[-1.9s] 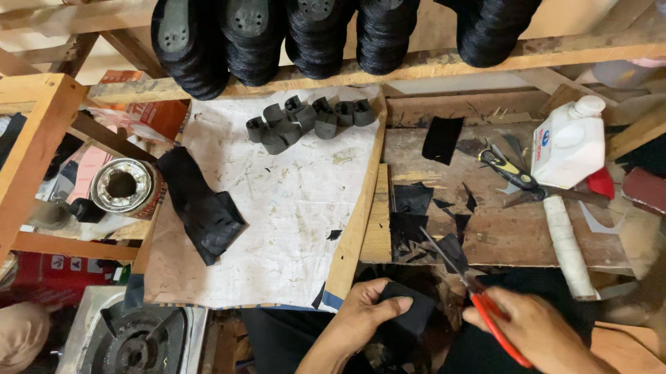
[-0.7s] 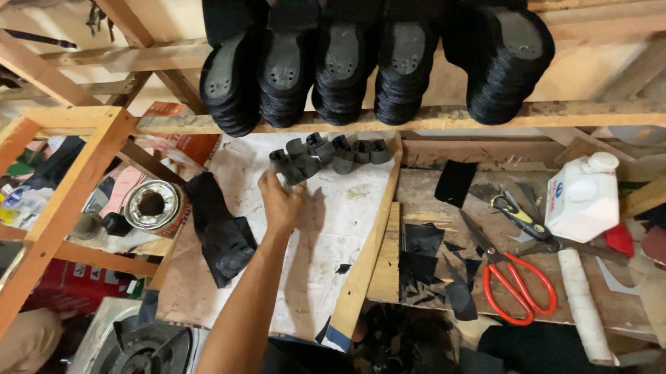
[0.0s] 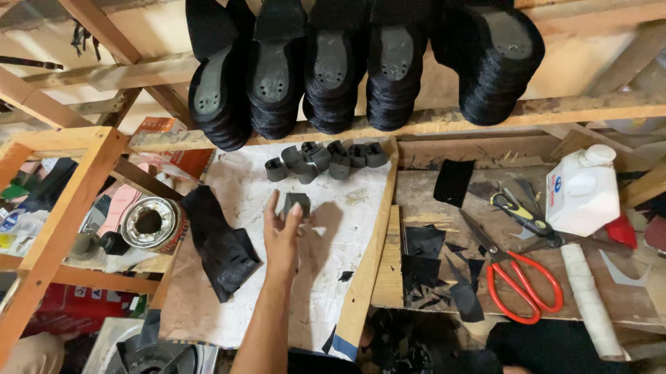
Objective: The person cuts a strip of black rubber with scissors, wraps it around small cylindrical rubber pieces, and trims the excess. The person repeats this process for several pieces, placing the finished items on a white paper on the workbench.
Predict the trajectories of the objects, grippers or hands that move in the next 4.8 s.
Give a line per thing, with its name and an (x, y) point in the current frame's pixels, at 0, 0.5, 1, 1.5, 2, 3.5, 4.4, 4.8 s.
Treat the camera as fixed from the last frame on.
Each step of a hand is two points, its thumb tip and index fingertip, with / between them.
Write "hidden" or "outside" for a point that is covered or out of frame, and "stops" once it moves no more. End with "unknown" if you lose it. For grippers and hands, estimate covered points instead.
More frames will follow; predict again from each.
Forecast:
black rubber strip: (477, 363) outside outside outside outside outside outside outside
small dark gray rubber heel block: (297, 206) (390, 325) (410, 360) (416, 361) (420, 365) (420, 368) outside outside
left hand: (298, 209)/(278, 193) (380, 330)/(378, 305) outside/(408, 331) outside/(415, 335) outside/(419, 340) outside/(423, 343) outside/(427, 371) outside/(431, 364)
right hand: (465, 351)/(476, 344) outside/(452, 371) outside outside outside/(451, 372) outside outside outside

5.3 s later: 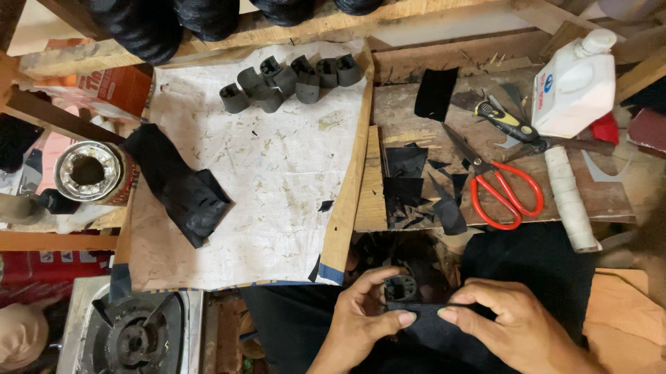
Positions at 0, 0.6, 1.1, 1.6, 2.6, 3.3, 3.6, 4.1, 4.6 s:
small dark gray rubber heel block: (402, 293) (406, 308) (405, 307) (408, 295) (404, 309) (399, 293) (395, 297) (397, 312) (403, 313)
left hand: (410, 316)/(399, 272) (403, 338)/(411, 290) (400, 328)/(411, 286) (418, 325)/(407, 271) (396, 336)/(408, 284) (407, 316)/(394, 270) (399, 316)/(390, 281) (397, 337)/(395, 295) (401, 336)/(401, 281)
right hand: (445, 315)/(452, 306) (443, 305)/(444, 298) (433, 302)/(434, 298) (429, 319)/(431, 309) (433, 307)/(434, 308) (430, 323)/(431, 309) (446, 334)/(447, 322) (446, 319)/(445, 309) (430, 312)/(429, 307)

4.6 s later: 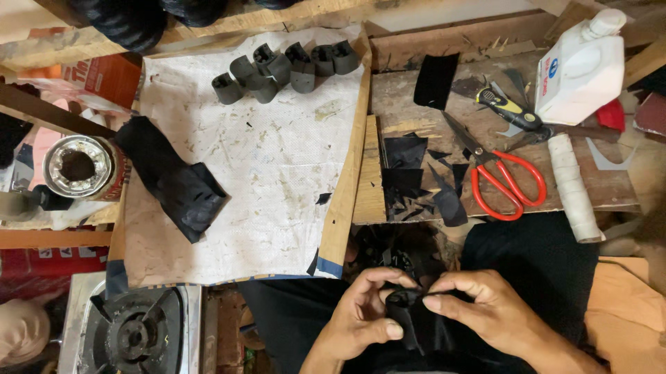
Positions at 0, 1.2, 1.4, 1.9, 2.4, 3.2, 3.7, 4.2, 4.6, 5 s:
red-handled scissors: (484, 158) (484, 158) (484, 158) (468, 318) (447, 318) (439, 315) (439, 314) (431, 311) (426, 305) (430, 304)
black rubber strip: (427, 324) (407, 298) (403, 284) (383, 252) (393, 266) (394, 267) (383, 259) (388, 261) (394, 273) (393, 270)
small dark gray rubber heel block: (403, 305) (389, 283) (384, 270) (360, 243) (372, 250) (374, 250) (362, 245) (365, 247) (375, 254) (374, 252)
left hand: (400, 329)/(400, 273) (387, 294)/(385, 258) (383, 283)/(376, 244) (361, 256)/(347, 218) (378, 267)/(365, 226) (379, 267)/(367, 228) (364, 260)/(352, 223) (369, 262)/(358, 225) (384, 271)/(374, 230) (383, 269)/(374, 230)
right hand: (430, 304)/(429, 299) (499, 204)/(515, 180) (498, 197)/(504, 172) (484, 311)/(468, 323) (456, 331)/(441, 326) (459, 343)/(443, 330) (451, 328)/(436, 333) (453, 311)/(428, 326) (438, 331)/(424, 322) (444, 325)/(436, 321)

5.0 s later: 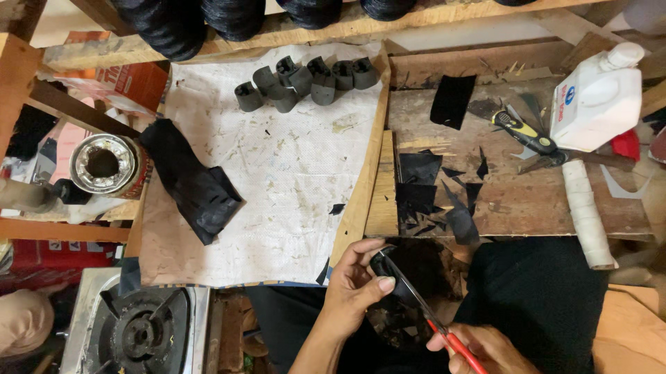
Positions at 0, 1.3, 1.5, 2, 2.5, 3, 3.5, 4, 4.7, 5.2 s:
red-handled scissors: (434, 321) (469, 260) (485, 198) (484, 186) stops
black rubber strip: (400, 284) (403, 273) (399, 265) (436, 249) (435, 166) stops
small dark gray rubber heel block: (383, 265) (387, 258) (384, 253) (397, 278) (383, 262) (405, 274) (409, 277) (416, 279) (413, 285) (406, 290)
left hand: (392, 283)/(383, 243) (390, 277)/(383, 232) (387, 270)/(377, 223) (399, 295)/(396, 247) (383, 277)/(366, 234) (409, 294)/(396, 250) (413, 297)/(402, 254) (416, 304)/(397, 264) (417, 302)/(402, 279) (382, 275)/(398, 272)
right hand: (448, 343)/(439, 339) (467, 293)/(468, 276) (489, 228)/(508, 211) (446, 258)/(430, 228) (435, 251)/(433, 234) (420, 289)/(429, 276) (421, 283)/(431, 279) (430, 294)/(438, 292) (430, 292)/(429, 293) (424, 300)/(421, 300)

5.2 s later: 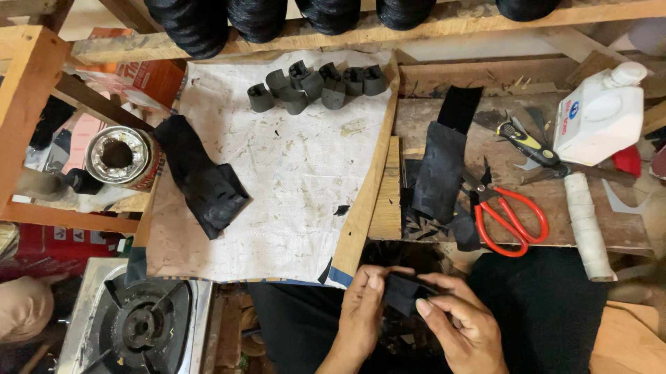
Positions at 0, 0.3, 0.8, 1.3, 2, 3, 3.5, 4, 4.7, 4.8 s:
red-handled scissors: (486, 194) (486, 194) (486, 195) (497, 217) (442, 310) (446, 313) (455, 309) (453, 308) (457, 294) (476, 265)
small dark gray rubber heel block: (405, 294) (407, 291) (373, 278) (366, 277) (383, 286) (387, 285) stops
left hand: (382, 278)/(398, 276) (403, 291)/(401, 264) (393, 288)/(378, 248) (389, 284)/(375, 254) (400, 302)/(389, 271) (403, 302)/(382, 256) (402, 296)/(382, 251) (404, 301)/(382, 253) (410, 304)/(381, 257) (407, 301)/(384, 263)
right hand: (422, 306)/(420, 306) (419, 308)/(417, 303) (496, 228)/(512, 207) (508, 257)/(502, 236) (445, 345)/(454, 296) (441, 355)/(456, 296) (451, 337)/(462, 299) (448, 346)/(461, 294) (445, 325)/(464, 286) (465, 295)/(485, 266)

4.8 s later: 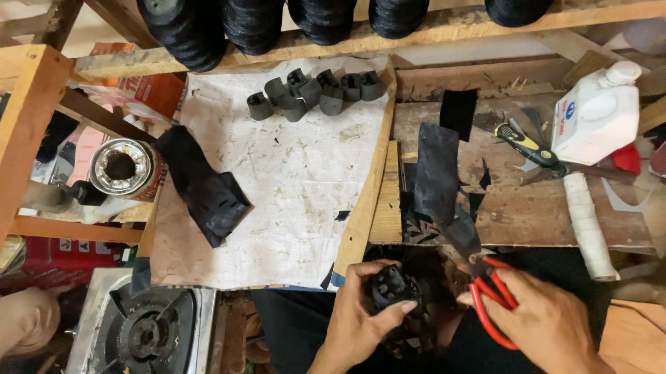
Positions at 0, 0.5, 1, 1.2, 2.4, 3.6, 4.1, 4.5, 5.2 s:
red-handled scissors: (478, 267) (504, 188) (505, 188) (505, 188) (505, 188) (505, 188) (505, 188) (505, 189) (453, 307)
small dark gray rubber heel block: (391, 289) (385, 288) (409, 309) (409, 310) (414, 316) (420, 308) (395, 299) (377, 294) (384, 288)
left hand: (410, 305)/(386, 267) (367, 281)/(391, 263) (386, 280)/(409, 264) (385, 277)/(408, 263) (404, 301)/(419, 277) (432, 333)/(421, 279) (402, 321)/(395, 276) (369, 292)/(390, 263) (368, 293)/(392, 265)
right hand: (468, 297)/(488, 267) (503, 226)/(520, 207) (423, 299)/(404, 290) (425, 305)/(402, 290) (407, 334)/(413, 286) (438, 297)/(421, 298) (485, 247)/(497, 223) (508, 222)/(526, 189) (449, 347)/(459, 292)

